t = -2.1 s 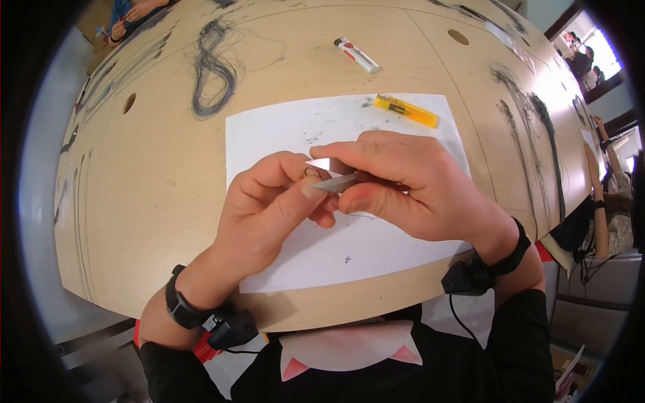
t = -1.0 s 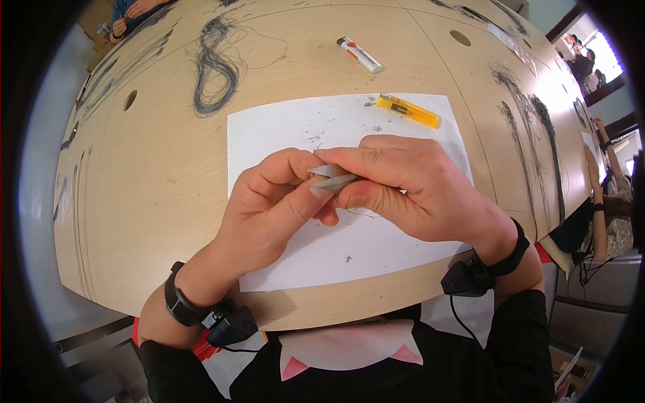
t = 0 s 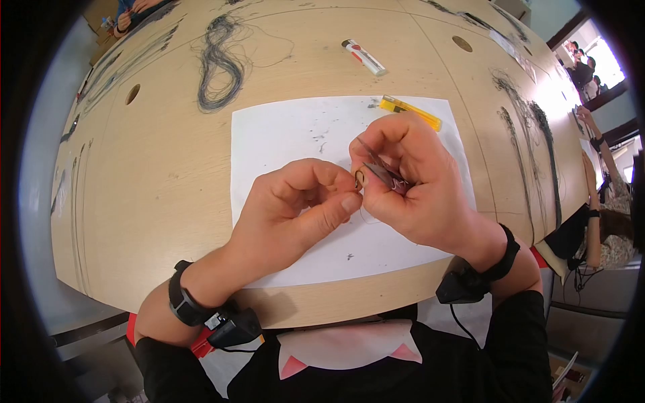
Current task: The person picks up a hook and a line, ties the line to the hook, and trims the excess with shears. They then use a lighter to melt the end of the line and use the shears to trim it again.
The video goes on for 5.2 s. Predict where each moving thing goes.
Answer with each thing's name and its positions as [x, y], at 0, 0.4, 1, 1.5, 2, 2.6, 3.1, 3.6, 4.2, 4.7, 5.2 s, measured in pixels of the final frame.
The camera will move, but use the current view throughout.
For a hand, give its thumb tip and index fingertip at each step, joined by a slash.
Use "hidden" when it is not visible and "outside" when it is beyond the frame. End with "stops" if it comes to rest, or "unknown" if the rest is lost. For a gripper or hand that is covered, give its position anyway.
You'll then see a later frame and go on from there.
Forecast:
pink thread shears: [388, 175] [386, 185] [393, 186] [393, 184] [390, 180] [389, 188] [401, 183] [382, 199] [400, 179] [395, 175] [395, 172]
fishing hook with line: [360, 179] [352, 185] [351, 185] [345, 178] [340, 174] [345, 177] [341, 177] [340, 173] [344, 178] stops
left hand: [349, 198]/[352, 191] [345, 194]/[352, 195] [345, 192]/[356, 195] [336, 189]/[349, 193] [336, 186]/[347, 189] [338, 189]/[349, 192] stops
right hand: [368, 181]/[363, 148] [368, 186]/[361, 147] [364, 192]/[358, 162] [358, 202]/[359, 148] [366, 189]/[357, 168] [365, 189]/[358, 161] [372, 182]/[366, 159] [365, 196]/[361, 177] [368, 190]/[363, 162] [365, 180]/[358, 157] [364, 181]/[360, 161]

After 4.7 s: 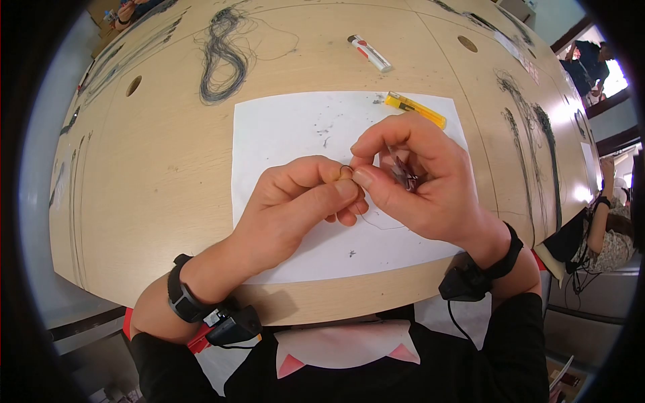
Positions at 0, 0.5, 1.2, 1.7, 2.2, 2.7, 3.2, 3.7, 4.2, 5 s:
pink thread shears: [403, 171] [403, 168] [396, 171] [406, 182] [392, 196] [395, 199] [405, 189] [413, 184] [403, 169] [395, 176]
fishing hook with line: [346, 172] [349, 173] [352, 179] [352, 183] [360, 190] [359, 189] [351, 179] [349, 178] [342, 176] hidden
left hand: [347, 185]/[359, 193] [347, 185]/[359, 196] [352, 191]/[355, 201] [349, 195]/[354, 200] [349, 201]/[352, 204] [346, 200]/[355, 202] [345, 192]/[354, 198] [345, 190]/[355, 199] [345, 189]/[358, 200] [346, 195]/[363, 202]
right hand: [372, 175]/[366, 151] [371, 176]/[367, 156] [372, 176]/[368, 158] [377, 177]/[377, 156] [368, 196]/[370, 168] [374, 190]/[376, 170] [378, 187]/[371, 157] [383, 175]/[376, 155] [364, 175]/[365, 157] [352, 185]/[355, 175]

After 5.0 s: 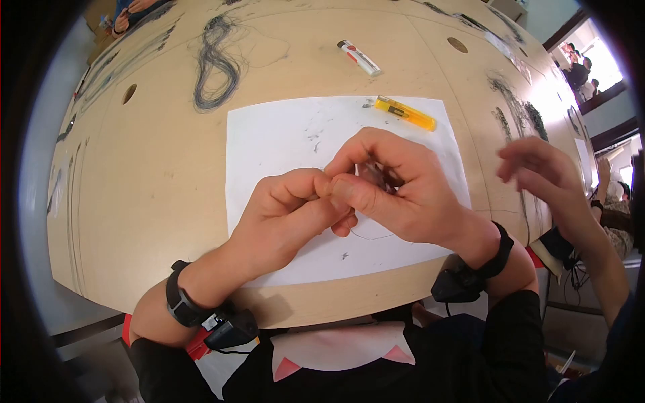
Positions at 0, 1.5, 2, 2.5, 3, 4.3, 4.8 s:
pink thread shears: [377, 175] [382, 122] [395, 125] stops
fishing hook with line: hidden [339, 192] [350, 207] [350, 205] [351, 206] [355, 215] [354, 218]
white lighter: [359, 57] [359, 57] [352, 53] [460, 55] [427, 72] [583, 114] hidden
left hand: [335, 197]/[352, 203] [341, 204]/[343, 218] [345, 210]/[348, 222] [344, 209]/[343, 219] [347, 212]/[348, 223] stops
right hand: [340, 187]/[343, 177] [365, 130]/[378, 117] [369, 58]/[370, 55] [458, 73]/[457, 67] [428, 81]/[432, 72] [587, 96]/[578, 89] unknown

